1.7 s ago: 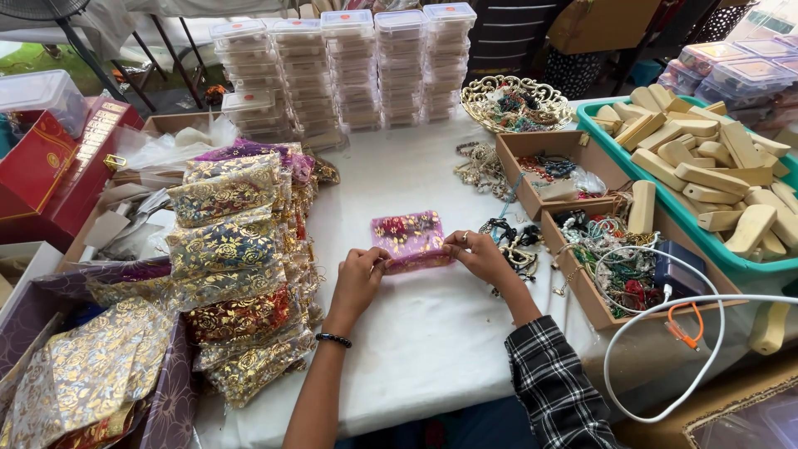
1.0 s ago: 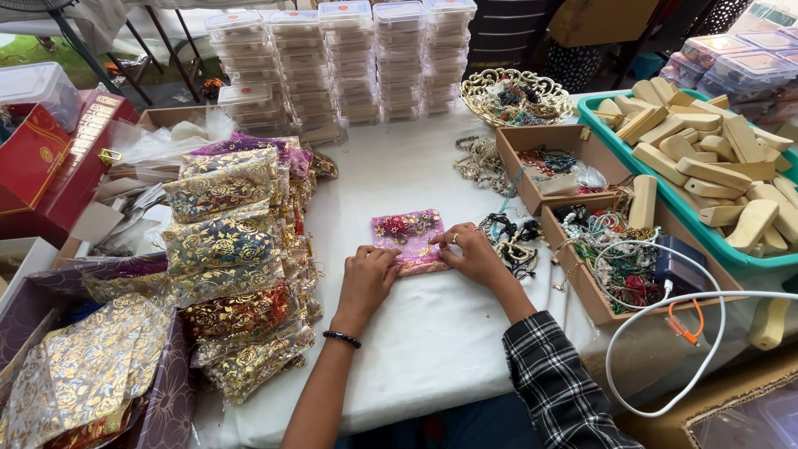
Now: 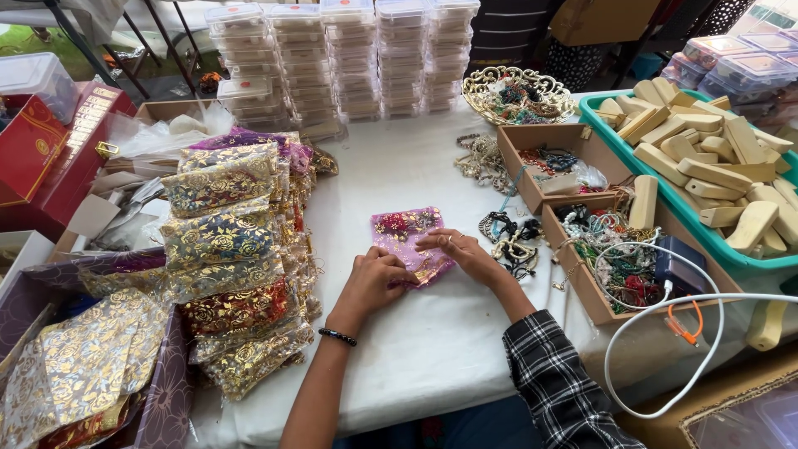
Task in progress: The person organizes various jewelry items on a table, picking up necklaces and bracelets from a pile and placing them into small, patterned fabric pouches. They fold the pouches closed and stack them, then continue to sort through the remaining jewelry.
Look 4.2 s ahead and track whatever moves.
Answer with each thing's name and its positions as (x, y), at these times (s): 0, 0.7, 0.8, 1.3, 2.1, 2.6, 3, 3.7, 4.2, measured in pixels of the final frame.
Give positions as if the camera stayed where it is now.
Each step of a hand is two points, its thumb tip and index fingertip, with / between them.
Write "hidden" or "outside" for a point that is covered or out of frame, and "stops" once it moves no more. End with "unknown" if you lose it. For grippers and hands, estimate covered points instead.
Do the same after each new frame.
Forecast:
purple pouch with gold pattern: (410, 244) (412, 240) (411, 240) (411, 237) (414, 243) (413, 240) (414, 238) (425, 263) (432, 258)
left hand: (405, 289)/(415, 280) (400, 262)/(399, 250) (397, 265)/(397, 247) (404, 279)/(397, 258) (387, 258)/(397, 246) (389, 266)/(393, 256) (391, 249)/(392, 244) (393, 255)/(386, 250) (414, 268)/(419, 247)
right hand: (438, 240)/(417, 249) (435, 255)/(432, 244) (434, 257)/(432, 240) (440, 278)/(436, 257) (444, 248)/(442, 241) (447, 266)/(439, 251) (448, 238)/(444, 234) (444, 246)/(448, 241) (435, 273)/(426, 247)

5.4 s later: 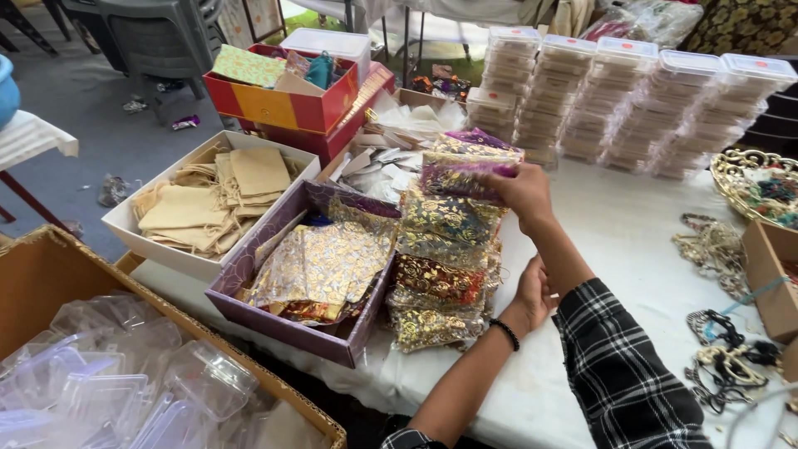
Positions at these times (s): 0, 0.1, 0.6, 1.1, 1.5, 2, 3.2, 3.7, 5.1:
purple pouch with gold pattern: (464, 177) (462, 186) (469, 193) stops
white pouch with gold pattern: (324, 262) (324, 262) (324, 262) (320, 267) (513, 284) (599, 313) (584, 292) (594, 303) (594, 303)
light blue and gold necklace bunch: hidden hidden hidden hidden hidden hidden outside (796, 230) (644, 269)
left hand: (541, 250)/(567, 266) (537, 250)/(565, 268) (540, 253)/(577, 268) (540, 256)/(577, 272) (520, 272)/(554, 280) (598, 357)/(596, 275) (567, 330)/(573, 316) (571, 328)/(580, 316) (573, 333)/(584, 318)
right hand: (480, 176)/(487, 182) (477, 186)/(492, 184) (376, 266)/(369, 244) (357, 272)/(352, 267) (564, 233)/(552, 233) (612, 285)/(615, 283) outside outside outside

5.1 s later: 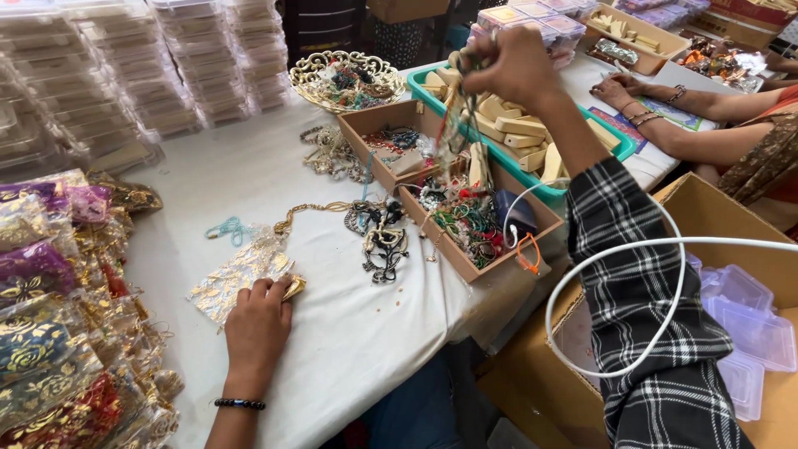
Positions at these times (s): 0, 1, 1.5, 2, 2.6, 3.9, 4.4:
white pouch with gold pattern: (243, 279) (243, 279) (243, 279) (243, 279) (243, 279) (243, 279) (262, 314)
green and maroon necklace bunch: (456, 118) (212, 222) stops
necklace bunch with red tassels: hidden hidden (464, 199) (458, 122) (237, 165) (256, 187) (256, 187)
dark beaded necklace: hidden hidden hidden hidden hidden (460, 123) (266, 174)
left hand: (285, 302)/(284, 282) (296, 304)/(295, 291) (309, 310)/(307, 294) (311, 309)/(308, 294) (306, 317)/(303, 304) (311, 307)/(307, 293) (250, 290)/(213, 277)
right hand: (467, 85)/(468, 66) (437, 182)/(421, 175) (480, 190)/(471, 184) (487, 76)/(482, 59) (249, 123)/(232, 108) (469, 112)/(467, 99) (265, 151)/(270, 151)

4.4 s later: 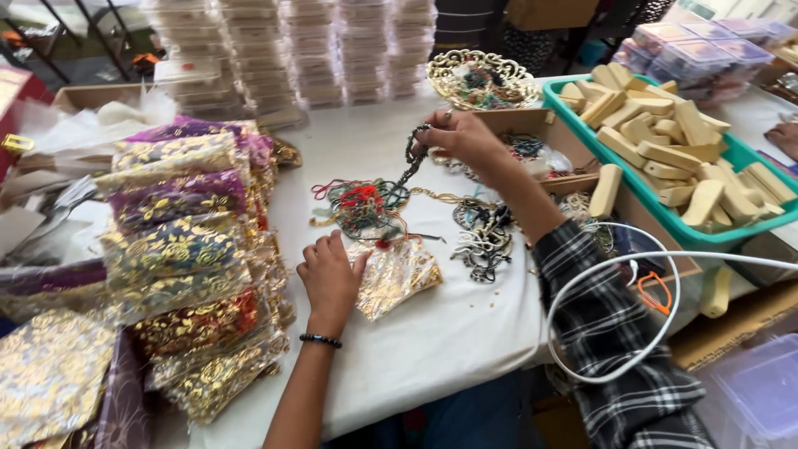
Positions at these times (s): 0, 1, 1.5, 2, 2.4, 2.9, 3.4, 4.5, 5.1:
white pouch with gold pattern: (393, 276) (383, 271) (330, 223) (339, 237) (342, 243) (341, 246) (344, 242) (337, 239) (343, 241)
dark beaded necklace: (413, 155) (374, 254) (441, 127) (406, 201) (386, 247) (384, 252) hidden hidden hidden
pale beaded strand: hidden hidden hidden hidden hidden hidden hidden (401, 162) (418, 143)
left hand: (369, 255)/(343, 235) (346, 247)/(338, 246) (382, 239)/(360, 225) (375, 245)/(373, 246) (372, 244)/(371, 246) (366, 247)/(372, 241) (377, 248)/(377, 234) (369, 241)/(371, 229) (370, 241)/(371, 227)
right hand: (419, 135)/(421, 136) (384, 267)/(376, 249) (433, 130)/(432, 116) (412, 192)/(407, 177) (383, 231)/(381, 217) (402, 244)/(383, 244) (396, 186)/(400, 172) (403, 158)/(398, 158) (442, 108)/(443, 103)

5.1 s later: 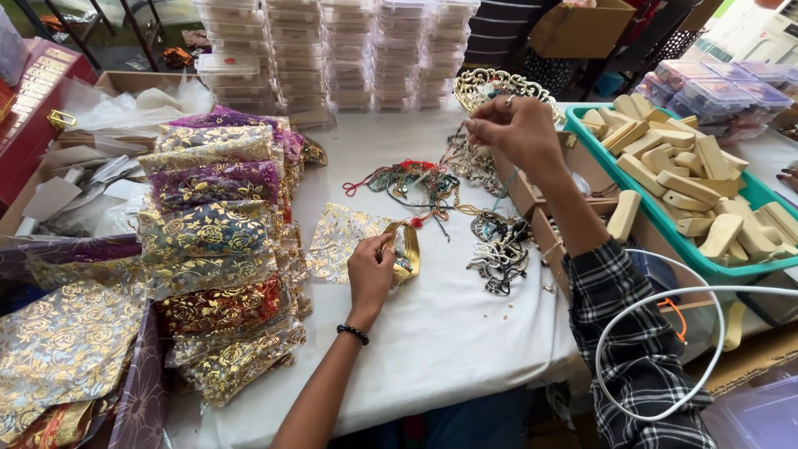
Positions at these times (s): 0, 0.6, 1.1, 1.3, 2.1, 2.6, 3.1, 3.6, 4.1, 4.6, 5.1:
white pouch with gold pattern: (360, 247) (361, 249) (361, 251) (362, 249) (365, 250) (363, 252) (368, 251) (366, 243) (401, 249) (400, 252) (411, 233)
pale beaded strand: (446, 156) (405, 241) hidden hidden hidden hidden hidden hidden hidden hidden hidden
grey and gold beaded necklace: hidden hidden (437, 199) (451, 192) (412, 257) (402, 248) hidden hidden hidden hidden hidden
left hand: (388, 248)/(390, 235) (386, 248)/(385, 233) (385, 248)/(385, 232) (386, 249)/(386, 232) (389, 252)/(389, 227) (392, 253)/(397, 226) (403, 302)/(403, 239) (372, 261)/(363, 231) (365, 235)/(389, 233) (376, 231)/(398, 234) (395, 255)/(391, 259)
right hand: (474, 123)/(474, 119) (410, 225)/(403, 218) (444, 193)/(440, 182) (468, 180)/(465, 167) (430, 265)/(429, 246) (408, 252)/(403, 247) (458, 232)/(445, 226) (435, 253)/(419, 220) (429, 239)/(410, 237) (415, 266)/(404, 257) (433, 226)/(413, 231)

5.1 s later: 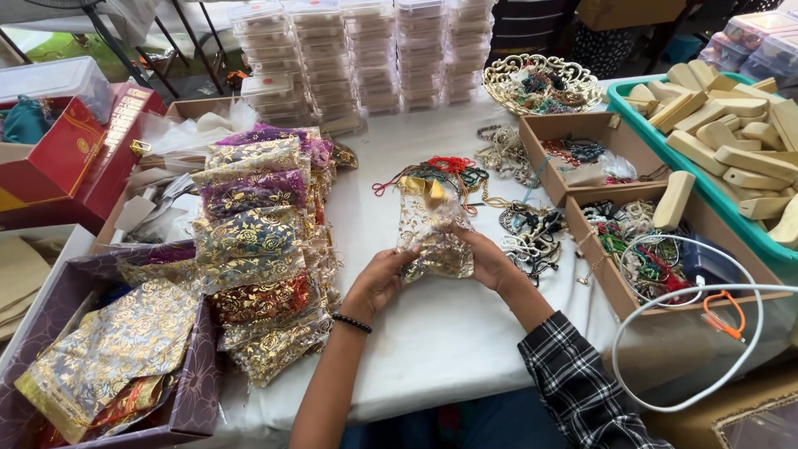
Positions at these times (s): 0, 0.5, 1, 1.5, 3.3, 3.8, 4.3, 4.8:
white pouch with gold pattern: (434, 232) (427, 245) (423, 242) (420, 257) (422, 251) stops
left hand: (420, 254)/(418, 258) (408, 242)/(417, 247) (390, 225)/(398, 228) (388, 273)/(395, 266) (435, 291)/(438, 274) (433, 292)/(436, 274) (433, 289)/(438, 275) (427, 290)/(427, 277)
right hand: (455, 223)/(438, 229) (452, 249)/(433, 236) (448, 223)/(437, 226) (449, 262)/(442, 259) unknown

